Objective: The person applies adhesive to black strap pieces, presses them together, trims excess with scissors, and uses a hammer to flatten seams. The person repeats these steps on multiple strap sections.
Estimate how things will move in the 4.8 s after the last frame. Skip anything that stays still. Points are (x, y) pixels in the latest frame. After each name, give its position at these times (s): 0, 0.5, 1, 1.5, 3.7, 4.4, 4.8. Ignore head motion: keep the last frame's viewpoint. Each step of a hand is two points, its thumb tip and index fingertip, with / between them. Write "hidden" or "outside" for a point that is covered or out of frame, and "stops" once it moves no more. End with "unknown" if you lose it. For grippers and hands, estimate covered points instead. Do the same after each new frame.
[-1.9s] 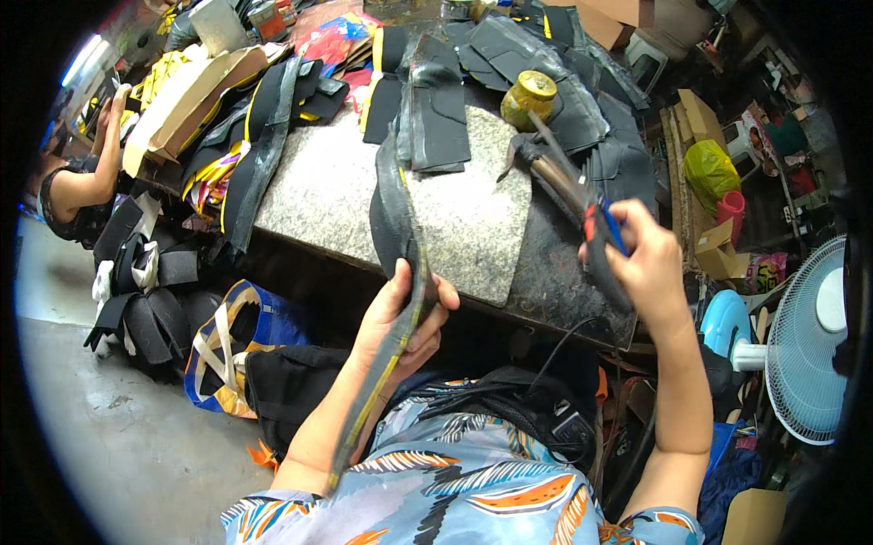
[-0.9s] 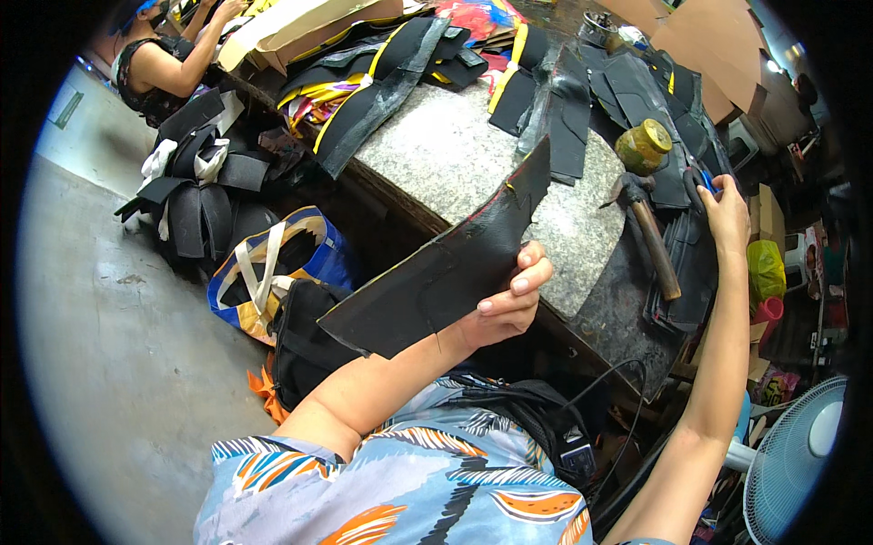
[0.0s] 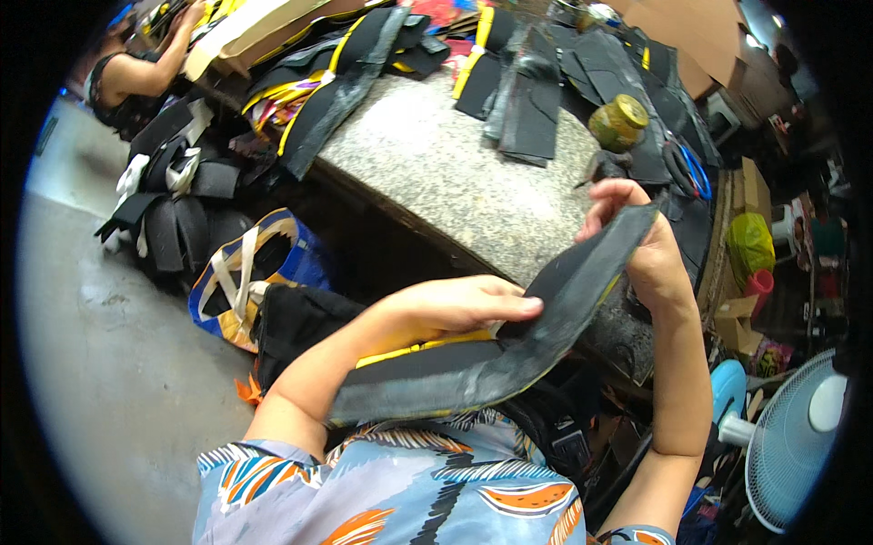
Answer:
black leather piece with yellow trim: (518, 341) (544, 207) (462, 208) (445, 226) (452, 233) stops
claw hammer with wooden handle: (617, 180) (617, 180) (640, 195) (669, 256) (632, 255) (623, 252) (606, 267)
left hand: (532, 298)/(534, 306) (504, 259)/(520, 210) (524, 275)/(526, 227) (518, 265)/(544, 252) (486, 265)/(501, 257) (488, 265)/(501, 260) (497, 261)/(511, 256)
right hand: (590, 249)/(590, 177) (618, 211)/(633, 169) (629, 207)/(628, 183) (660, 277)/(671, 249) (624, 270)/(639, 240) (620, 271)/(634, 245) (606, 280)/(620, 250)

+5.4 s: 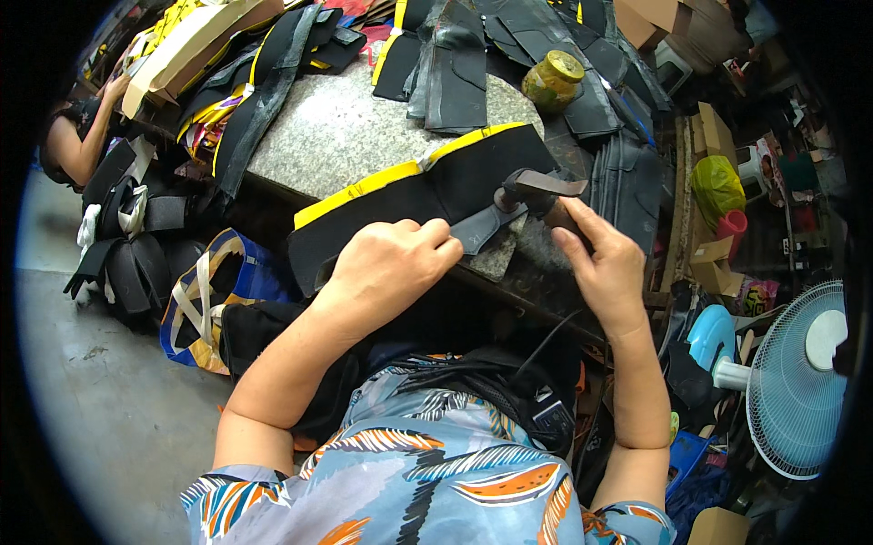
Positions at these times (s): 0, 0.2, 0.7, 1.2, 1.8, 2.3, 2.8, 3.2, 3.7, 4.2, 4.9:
black leather piece with yellow trim: (434, 202) (442, 201) (442, 198) (457, 185) (465, 177) (477, 167) (490, 150) (496, 148) (499, 140) stops
claw hammer with wooden handle: (552, 208) (612, 198) (522, 227) (529, 212) (531, 213) (517, 200) (551, 186) (527, 196) (544, 192) (544, 181) (480, 240)
left hand: (433, 256)/(435, 253) (435, 253)/(435, 250) (432, 244)/(438, 239) (417, 231)/(422, 222) (423, 244)/(434, 231) (407, 250)/(407, 238) (437, 227)/(439, 221) (417, 240)/(414, 235) (435, 236)/(434, 234) (423, 245)/(428, 234) (420, 170)/(440, 153)
right hand: (558, 232)/(566, 199) (575, 232)/(593, 198) (530, 241)/(538, 201) (528, 236)/(537, 199) (539, 234)/(549, 192) (531, 224)/(539, 184) (549, 222)/(562, 183) (537, 219)/(546, 183) (542, 223)/(557, 186) (537, 220)/(549, 178) (494, 253)/(496, 210)

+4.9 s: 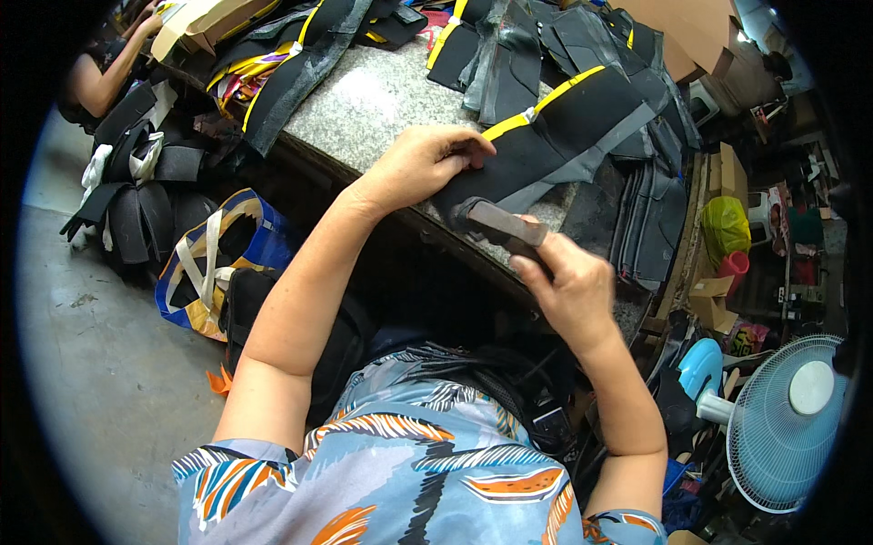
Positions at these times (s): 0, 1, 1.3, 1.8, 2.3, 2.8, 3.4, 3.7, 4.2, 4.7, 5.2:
black leather piece with yellow trim: (548, 150) (550, 149) (509, 176) (461, 193) (448, 191) (427, 192) (421, 193) (420, 190) (423, 194) (479, 213) (497, 273)
claw hammer with wooden handle: (518, 241) (539, 224) (618, 211) (607, 224) (590, 210) (598, 212) (647, 225) (623, 223) (631, 187) (628, 198) (628, 198)
left hand: (464, 162)/(486, 149) (481, 148)/(475, 117) (456, 189)/(447, 152) (396, 185)/(400, 149) (480, 247)/(494, 214) (453, 237)/(458, 227) (433, 235)/(446, 227) (429, 237)/(447, 226) (432, 235)/(440, 222) (462, 241)/(484, 224) (470, 237)/(465, 197)
right hand: (529, 256)/(539, 216) (533, 242)/(547, 205) (599, 241)/(618, 213) (574, 244)/(592, 200) (588, 228)/(600, 196) (597, 233)/(611, 200) (623, 240)/(642, 214) (617, 244)/(633, 217) (627, 207)/(636, 175) (532, 251)/(536, 202) (556, 258)/(561, 232)

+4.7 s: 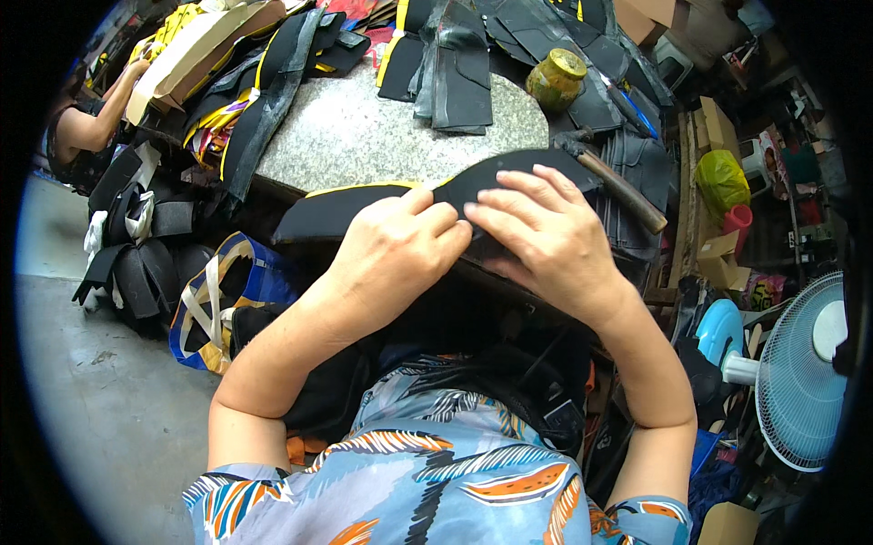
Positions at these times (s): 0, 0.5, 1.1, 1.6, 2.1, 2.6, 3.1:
black leather piece with yellow trim: (443, 218) (470, 273) (469, 240) (469, 242) (465, 236) (466, 239) (466, 243)
left hand: (433, 248)/(451, 227) (437, 243)/(426, 204) (432, 210)/(448, 189) (428, 213)/(445, 202) (430, 211)/(437, 199) (420, 218)/(437, 209) (422, 220)/(436, 208)
right hand: (506, 245)/(496, 196) (527, 247)/(529, 220) (515, 206)/(505, 193) (513, 213)/(500, 202) (510, 238)/(496, 212) (508, 236)/(500, 220) (519, 215)/(500, 206)

